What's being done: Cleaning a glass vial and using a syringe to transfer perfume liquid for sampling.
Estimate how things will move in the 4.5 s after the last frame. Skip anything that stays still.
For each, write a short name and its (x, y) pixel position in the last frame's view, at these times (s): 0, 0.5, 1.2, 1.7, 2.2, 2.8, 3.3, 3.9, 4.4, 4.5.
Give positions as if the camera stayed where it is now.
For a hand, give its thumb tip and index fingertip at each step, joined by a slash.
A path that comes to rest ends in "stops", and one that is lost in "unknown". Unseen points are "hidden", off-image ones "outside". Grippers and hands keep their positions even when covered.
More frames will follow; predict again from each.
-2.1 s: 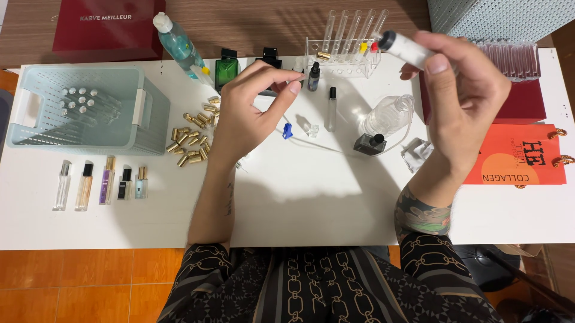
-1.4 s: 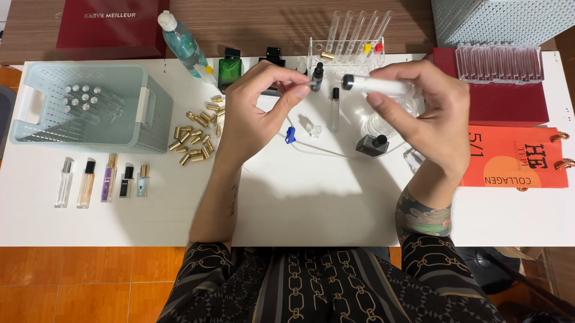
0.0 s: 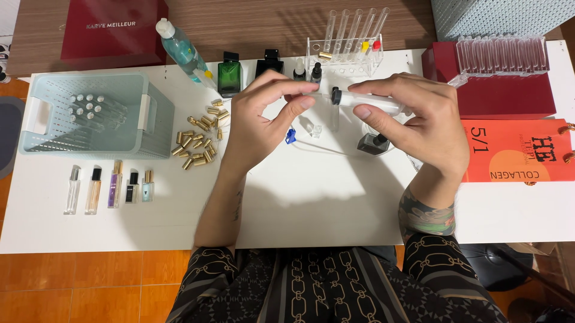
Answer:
clear plastic syringe: (372, 101) (369, 104) (361, 114) (360, 113) (382, 114) (469, 58) (511, 40) (521, 37) (519, 38) (513, 41)
clear tube with blue clamp: (291, 136) (292, 133) (278, 125) (282, 128) (300, 129) (328, 142) (337, 134) (343, 122) stops
left hand: (311, 100)/(312, 87) (309, 100)/(309, 90) (293, 100)/(300, 107) (293, 103)/(304, 107) (331, 116)/(328, 109) (331, 112)/(336, 118) (340, 117)/(346, 136) (341, 130)/(349, 127) (339, 132)/(346, 112) (341, 130)/(338, 97)
right hand: (358, 109)/(359, 89) (354, 111)/(354, 92) (343, 123)/(349, 106) (343, 122)/(349, 106) (376, 118)/(382, 89) (469, 65)/(450, 62) (522, 54)/(504, 38) (537, 58)/(528, 23) (534, 58)/(523, 28) (527, 54)/(513, 35)

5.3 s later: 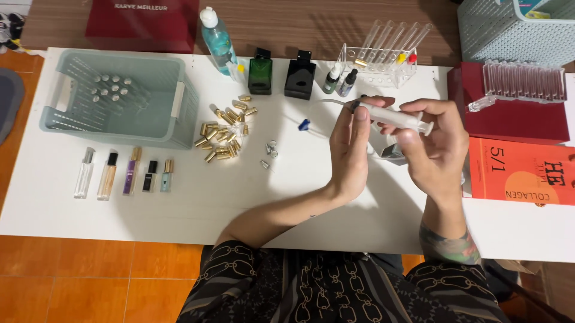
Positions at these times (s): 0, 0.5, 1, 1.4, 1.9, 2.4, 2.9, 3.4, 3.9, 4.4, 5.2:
clear plastic syringe: (392, 118) (358, 130) (351, 132) (352, 136) (355, 138) (358, 137) (383, 119) (410, 96) (462, 79) (464, 85) (449, 101)
clear tube with blue clamp: (305, 126) (286, 112) (287, 98) (288, 96) (291, 95) (292, 95) (294, 100) (302, 113) (330, 145) (334, 164) (340, 153)
left hand: (360, 113)/(380, 108) (331, 108)/(354, 111) (333, 98)/(347, 107) (336, 100)/(349, 108) (338, 98)/(350, 109) (337, 97)/(351, 106) (345, 86)/(366, 92) (346, 83)/(370, 79) (372, 126)/(378, 99) (370, 122)/(366, 118) (369, 128)/(363, 123)
right hand: (400, 125)/(414, 113) (367, 142)/(366, 145) (360, 155)/(367, 163) (364, 171)/(370, 180) (366, 176)/(371, 184) (373, 173)/(378, 181) (419, 151)/(415, 165) (408, 105)/(414, 81) (508, 76)/(473, 69) (508, 80)/(468, 67) (542, 99)/(459, 128)

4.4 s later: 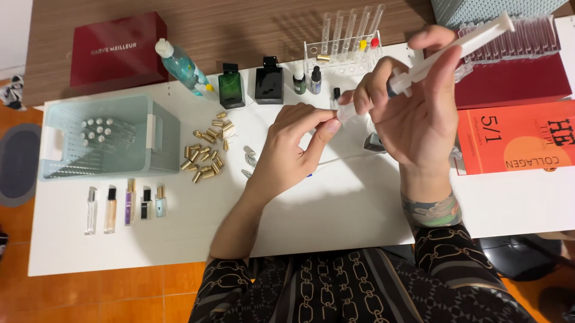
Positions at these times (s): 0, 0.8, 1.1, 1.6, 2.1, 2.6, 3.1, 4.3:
clear plastic syringe: (420, 71) (421, 85) stops
clear tube with blue clamp: (311, 171) (317, 159) (318, 159) (318, 161) (322, 161) stops
left hand: (338, 125)/(335, 121) (340, 129)/(335, 125) (339, 129)/(336, 123) (340, 133)/(337, 126) (341, 133)/(341, 131) stops
right hand: (464, 57)/(419, 52) (525, 64)/(434, 112) (508, 60)/(432, 103) (503, 56)/(433, 105) (507, 57)/(435, 104) (509, 60)/(435, 107) stops

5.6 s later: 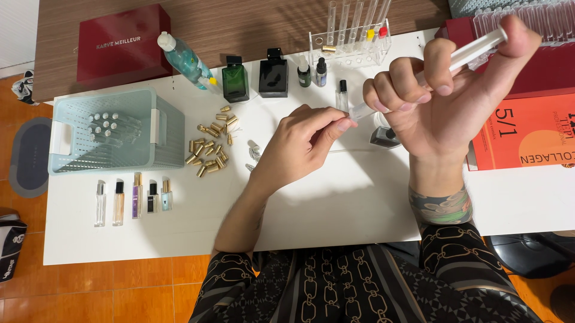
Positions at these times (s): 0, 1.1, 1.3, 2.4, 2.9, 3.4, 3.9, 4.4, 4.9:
clear plastic syringe: (428, 74) (429, 117) (460, 116) (334, 137) (337, 130) (336, 127) (336, 118) (335, 113) (372, 89)
clear tube with blue clamp: (328, 151) (334, 145) (291, 172) (267, 134) (262, 107) (246, 104) (267, 109) (292, 131) (280, 142)
left hand: (348, 125)/(346, 123) (343, 155)/(340, 170) (329, 158)/(330, 172) (188, 69)/(211, 70) (263, 91)/(276, 77) (271, 88)/(282, 76) (286, 98)/(289, 88) (296, 110)/(301, 104) (294, 124)/(305, 116)
right hand: (527, 41)/(448, 92) (547, 78)/(450, 132) (568, 96)/(477, 127) (310, 153)/(297, 123) (350, 130)/(303, 105) (345, 126)/(291, 80) (303, 120)/(302, 102) (297, 120)/(309, 110) (332, 107)/(337, 94)

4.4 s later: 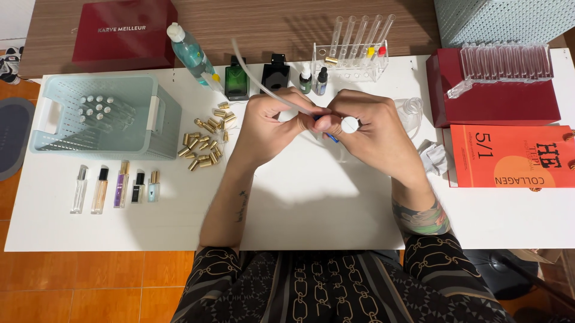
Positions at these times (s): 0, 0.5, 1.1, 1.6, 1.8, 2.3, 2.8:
clear plastic syringe: (352, 124) (390, 104) (513, 73) (540, 70) (493, 74) (469, 66) (468, 65)
clear tube with blue clamp: (329, 134) (326, 142) (314, 151) (308, 146) stops
left hand: (313, 117)/(320, 112) (316, 130)/(326, 123) (315, 141)/(326, 121) (310, 133)/(302, 130) (317, 126)/(316, 109) (264, 77)/(252, 96) (248, 75)/(240, 103)
right hand: (316, 126)/(326, 119) (352, 117)/(356, 106) (511, 72)/(495, 70) (557, 61)/(513, 83) (561, 55)/(507, 88) (519, 43)/(476, 88) (505, 35)/(474, 88)

